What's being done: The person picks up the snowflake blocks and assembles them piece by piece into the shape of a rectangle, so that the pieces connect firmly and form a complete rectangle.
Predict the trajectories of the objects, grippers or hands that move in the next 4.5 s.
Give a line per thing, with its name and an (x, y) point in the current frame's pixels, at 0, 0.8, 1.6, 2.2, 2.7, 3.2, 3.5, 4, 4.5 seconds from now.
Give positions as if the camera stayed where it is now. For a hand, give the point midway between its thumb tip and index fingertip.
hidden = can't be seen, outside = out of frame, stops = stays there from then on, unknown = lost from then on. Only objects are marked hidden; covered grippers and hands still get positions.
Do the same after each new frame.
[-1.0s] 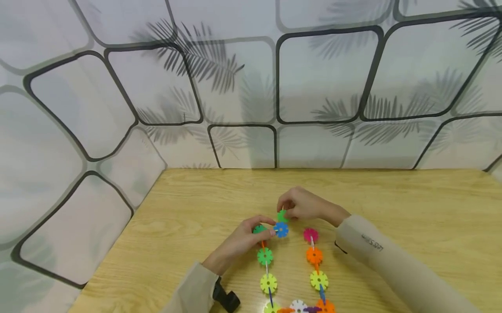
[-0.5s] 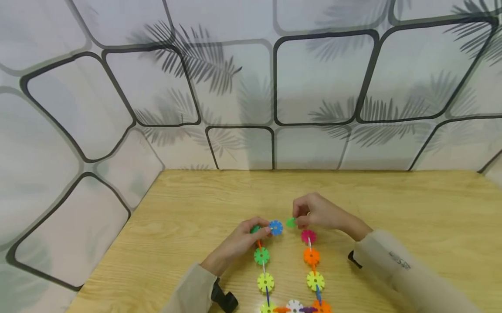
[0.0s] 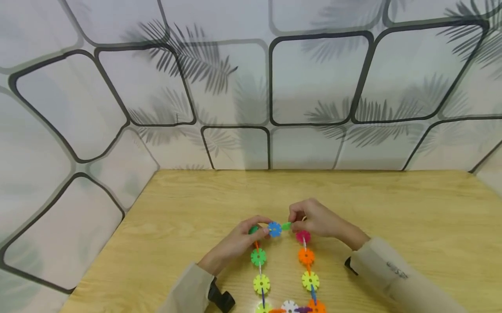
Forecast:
left hand: (271, 225) (274, 224) (273, 225) (272, 225) (274, 225) (275, 227) (275, 226) (278, 229) (281, 228)

